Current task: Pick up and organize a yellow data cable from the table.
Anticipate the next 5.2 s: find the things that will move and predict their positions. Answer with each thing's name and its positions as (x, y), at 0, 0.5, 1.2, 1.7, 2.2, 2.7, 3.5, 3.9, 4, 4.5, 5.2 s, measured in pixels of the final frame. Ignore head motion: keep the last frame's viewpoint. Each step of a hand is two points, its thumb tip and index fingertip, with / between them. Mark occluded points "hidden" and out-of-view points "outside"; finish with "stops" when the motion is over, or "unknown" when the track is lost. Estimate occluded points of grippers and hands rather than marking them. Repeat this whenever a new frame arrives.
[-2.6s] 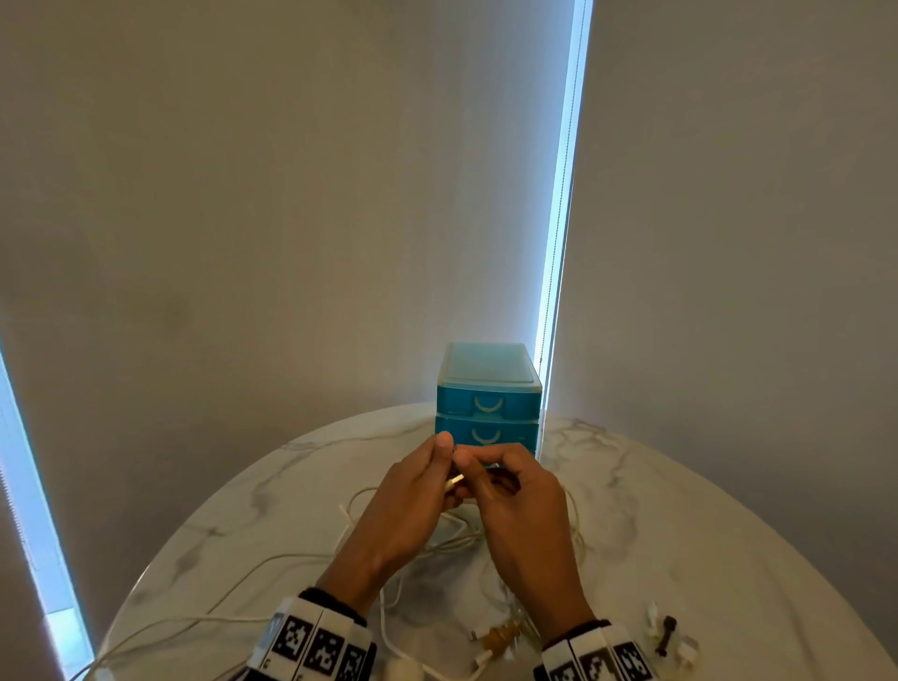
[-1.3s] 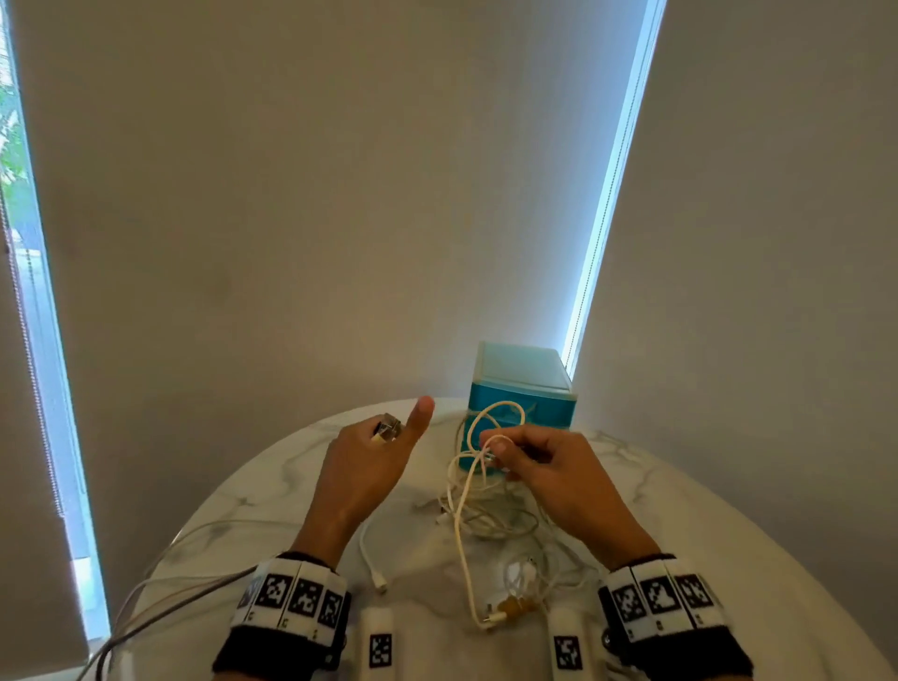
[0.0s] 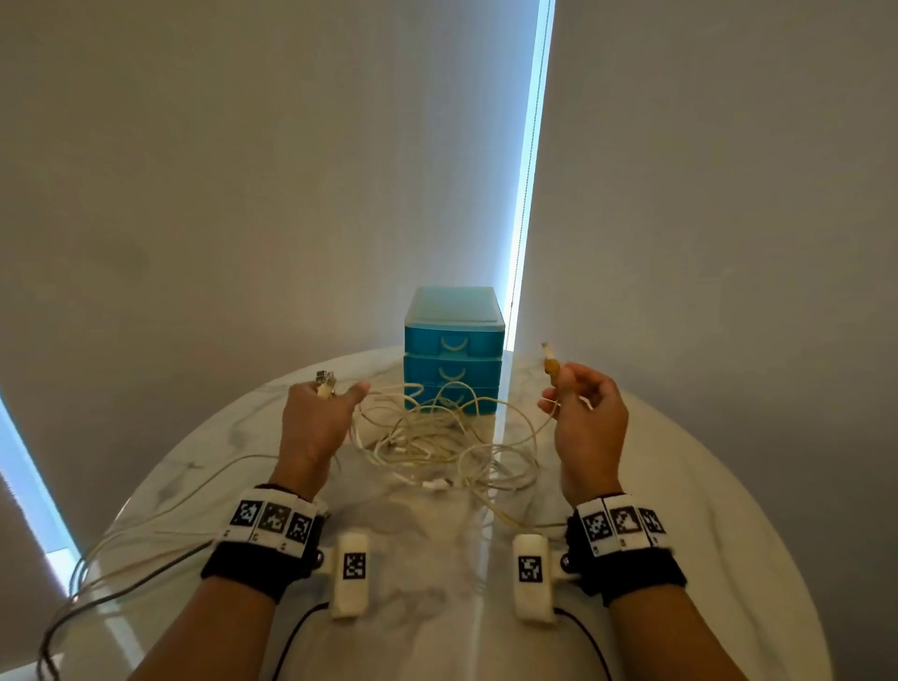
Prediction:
bunch of black and white data cables: (324, 385) (377, 372) (308, 352) (279, 377) (361, 367) (346, 353) (277, 344) (308, 344) (354, 366) (410, 417) (414, 404)
yellow data cable: (544, 414) (456, 393) (382, 380) (373, 381) (429, 398) (421, 380) (366, 344) (403, 298) (444, 288) (467, 317) (474, 311)
tangle of white cables: (438, 438) (438, 438) (413, 440) (406, 448) (413, 451) (418, 442) (418, 438) (431, 429) (433, 426) (456, 441) (463, 464)
left hand: (364, 378)/(346, 394) (421, 351)/(419, 376) (305, 319)/(344, 345) (245, 346)/(278, 356) (410, 336)/(402, 368) (374, 337)/(382, 363) (289, 314)/(315, 317) (337, 319)/(353, 330) (391, 352)/(393, 368) (467, 420)/(426, 440) (470, 415)/(464, 406)
right hand: (569, 372)/(569, 369) (464, 393)/(473, 387) (418, 439)/(428, 438) (450, 403)/(459, 414) (459, 390)/(469, 404) (449, 412)/(463, 416) (448, 419)/(451, 398) (486, 381)/(487, 383) (503, 366)/(505, 365) (501, 367)/(505, 369) (528, 341)/(512, 340)

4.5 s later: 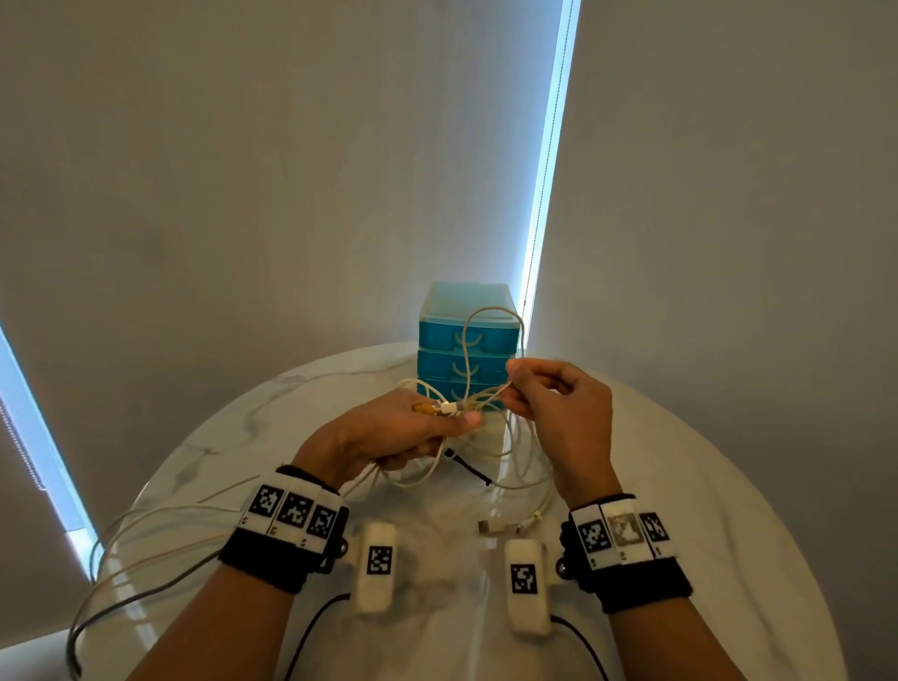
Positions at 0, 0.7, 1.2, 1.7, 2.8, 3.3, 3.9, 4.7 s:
bunch of black and white data cables: (425, 410) (429, 397) (427, 383) (400, 371) (374, 326) (380, 335) (398, 390) (311, 323)
yellow data cable: (484, 312) (491, 306) (464, 326) (432, 367) (422, 313) (429, 349) (467, 368) (440, 346)
tangle of white cables: (470, 435) (477, 456) (478, 449) (447, 463) (428, 433) (448, 429) (458, 416) (409, 455)
left hand: (481, 415)/(440, 433) (485, 410)/(478, 401) (474, 401)/(466, 402) (431, 380)/(416, 387) (406, 319)/(418, 323) (415, 327)/(425, 329) (432, 401)/(409, 419) (369, 314)/(329, 327)
right hand: (517, 363)/(520, 365) (545, 337)/(529, 336) (540, 343)/(514, 347) (461, 400)/(452, 400) (419, 413)/(422, 399) (449, 385)/(451, 388) (500, 357)/(496, 361) (557, 315)/(545, 316)

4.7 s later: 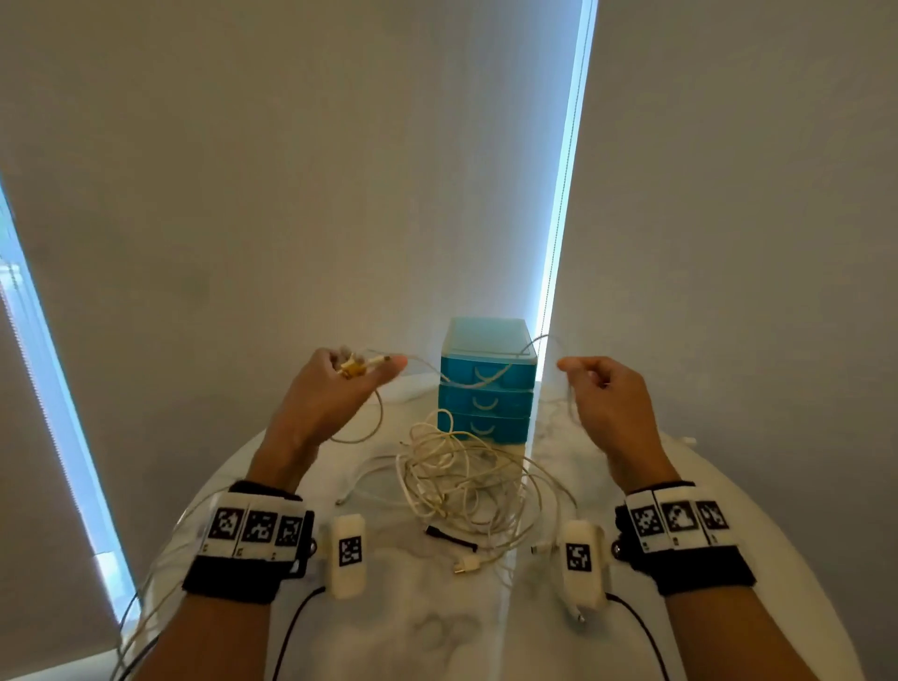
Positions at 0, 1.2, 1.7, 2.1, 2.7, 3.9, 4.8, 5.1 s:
bunch of black and white data cables: (345, 362) (250, 252) (288, 282) (322, 332) (370, 404) (398, 466) (388, 406) (406, 416)
yellow data cable: (463, 385) (301, 337) (276, 398) (287, 438) (240, 521) (218, 520) (237, 500) (245, 501)
white USB data cable: (421, 484) (421, 484) (421, 484) (421, 484) (421, 484) (453, 476) (435, 466) (444, 468)
tangle of white cables: (463, 484) (463, 484) (463, 484) (463, 484) (455, 479) (501, 449) (477, 496) (477, 496)
left hand: (399, 355)/(360, 366) (304, 256)/(272, 279) (337, 264)/(325, 301) (361, 334)/(338, 355) (407, 383)/(387, 415) (428, 490)/(414, 493) (431, 400)/(430, 404) (452, 412)/(451, 414)
right hand: (574, 357)/(563, 357) (402, 354)/(378, 358) (293, 463)/(288, 442) (352, 473)/(336, 468) (429, 490)/(430, 494) (577, 429)/(573, 430) (502, 412)/(494, 405) (510, 400)/(502, 395)

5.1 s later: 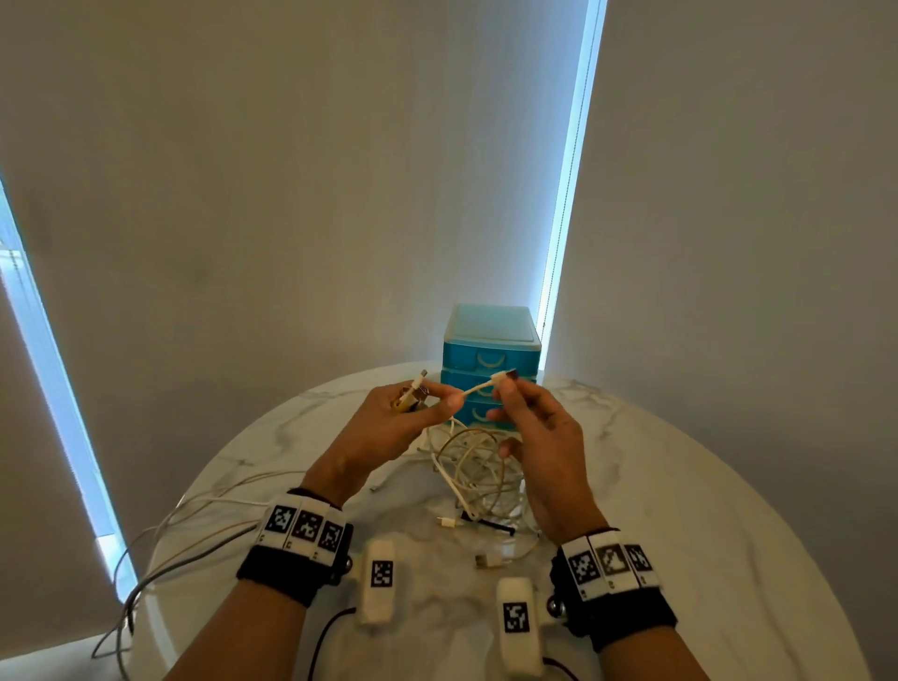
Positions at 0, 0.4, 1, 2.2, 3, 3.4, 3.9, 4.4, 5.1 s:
bunch of black and white data cables: (408, 399) (384, 390) (378, 396) (393, 393) (335, 357) (332, 280) (271, 262) (404, 284) (383, 281)
yellow data cable: (246, 480) (242, 479) (243, 476) (246, 474) (231, 461) hidden hidden hidden hidden
white USB data cable: (449, 442) (465, 452) (439, 445) (421, 462) (381, 446) (359, 392) (410, 336) (462, 277) (452, 301)
tangle of white cables: (484, 475) (484, 475) (484, 475) (484, 475) (504, 482) (514, 469) (486, 484) (486, 484) (492, 449)
left hand: (455, 395)/(454, 398) (366, 330)/(393, 397) (366, 343)/(394, 397) (405, 355)/(405, 390) (309, 309)/(339, 350) (311, 232)/(340, 280) (232, 185)/(272, 237) (450, 276)/(450, 311) (427, 279)/(420, 300)
right hand: (514, 384)/(505, 379) (489, 398)/(471, 397) (455, 417)/(450, 409) (432, 431)/(436, 400) (438, 466)/(439, 439) (372, 461)/(371, 422) (463, 328)/(459, 320) (472, 277)/(483, 262) (475, 267)/(471, 262)

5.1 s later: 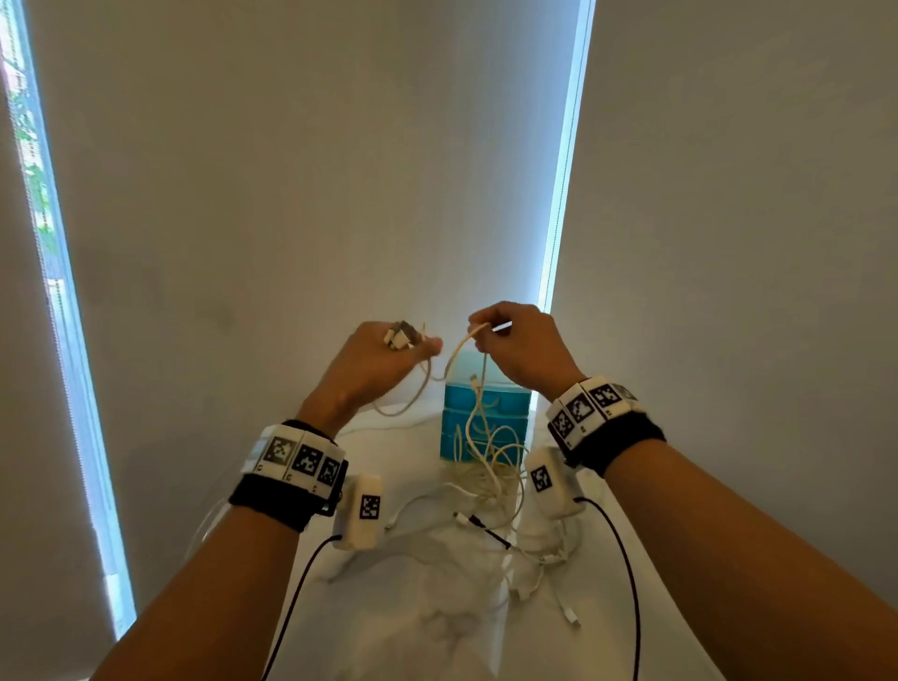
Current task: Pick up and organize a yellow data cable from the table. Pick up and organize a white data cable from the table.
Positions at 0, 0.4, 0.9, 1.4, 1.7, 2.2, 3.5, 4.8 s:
bunch of black and white data cables: (401, 337) (436, 368) (422, 361) (367, 342) (273, 311) (379, 318) (294, 232) (400, 446)
white USB data cable: (457, 354) (471, 360) (455, 370) (403, 348) (328, 308) (416, 358) (194, 358) (257, 528)
tangle of white cables: (491, 477) (486, 485) (491, 486) (487, 496) (496, 470) (453, 512) (453, 512) (468, 512)
left hand: (437, 336)/(431, 353) (478, 374)/(462, 376) (455, 343)/(453, 363) (388, 310)/(405, 335) (282, 269)/(315, 292) (407, 294)/(422, 322) (314, 197)/(307, 216) (400, 407)/(404, 438)
right hand: (476, 325)/(472, 321) (459, 321)/(470, 304) (487, 330)/(488, 303) (446, 426)/(440, 438) (539, 442)/(535, 454) (426, 390)/(433, 380) (325, 455)/(309, 435) (426, 492)/(421, 496)

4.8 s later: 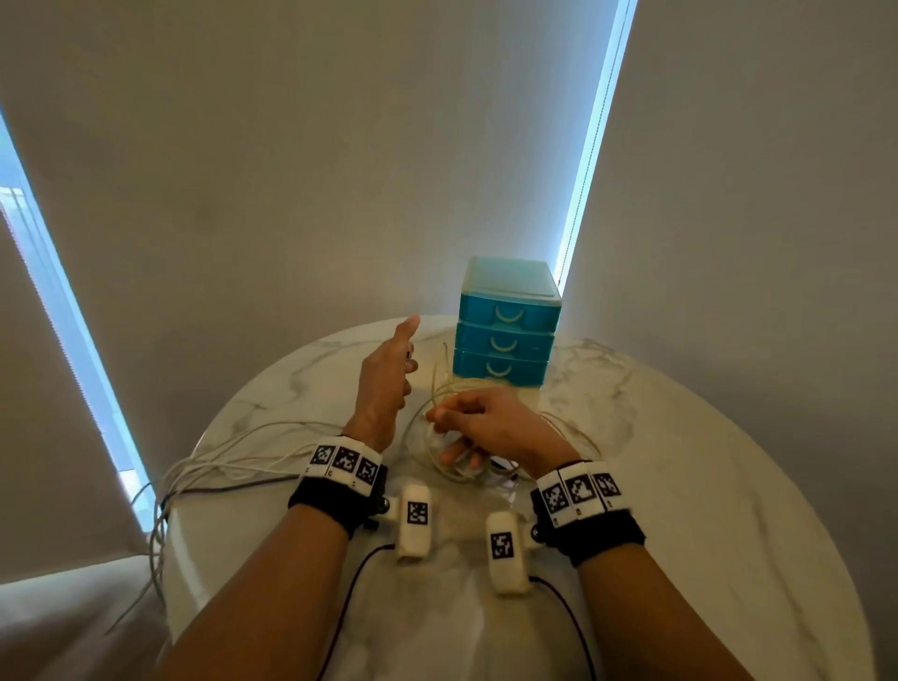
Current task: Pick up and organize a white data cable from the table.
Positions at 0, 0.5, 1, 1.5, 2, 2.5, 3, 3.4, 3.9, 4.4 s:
bunch of black and white data cables: (407, 359) (405, 359) (406, 365) (385, 350) (337, 345) (338, 366) (345, 357) (429, 374) (345, 333) (302, 335)
white USB data cable: (246, 442) (243, 450) (237, 443) (238, 442) (221, 454) (217, 455) (218, 452) (227, 454) (217, 454) (202, 459)
off-white USB data cable: (438, 421) (461, 410) (444, 398) (416, 412) (424, 404) (425, 418) (425, 426) (478, 378) (443, 300) (398, 316)
tangle of white cables: (491, 442) (528, 430) (528, 430) (528, 430) (552, 412) (564, 425) (566, 418) (571, 425) (546, 419) (522, 417)
left hand: (408, 315)/(412, 351) (397, 319)/(405, 345) (389, 311)/(423, 349) (386, 315)/(396, 344) (328, 313)/(342, 328) (326, 302)/(331, 336) (349, 298)/(344, 334) (479, 374)/(478, 393) (353, 294)/(376, 290) (282, 288)/(296, 282)
right hand: (437, 411)/(431, 415) (469, 394)/(464, 383) (444, 413)/(439, 372) (423, 438)/(416, 419) (496, 422)/(492, 416) (472, 450)/(462, 426) (476, 424)/(474, 417) (498, 363)/(502, 355) (517, 389)/(519, 382) (534, 392)/(545, 389)

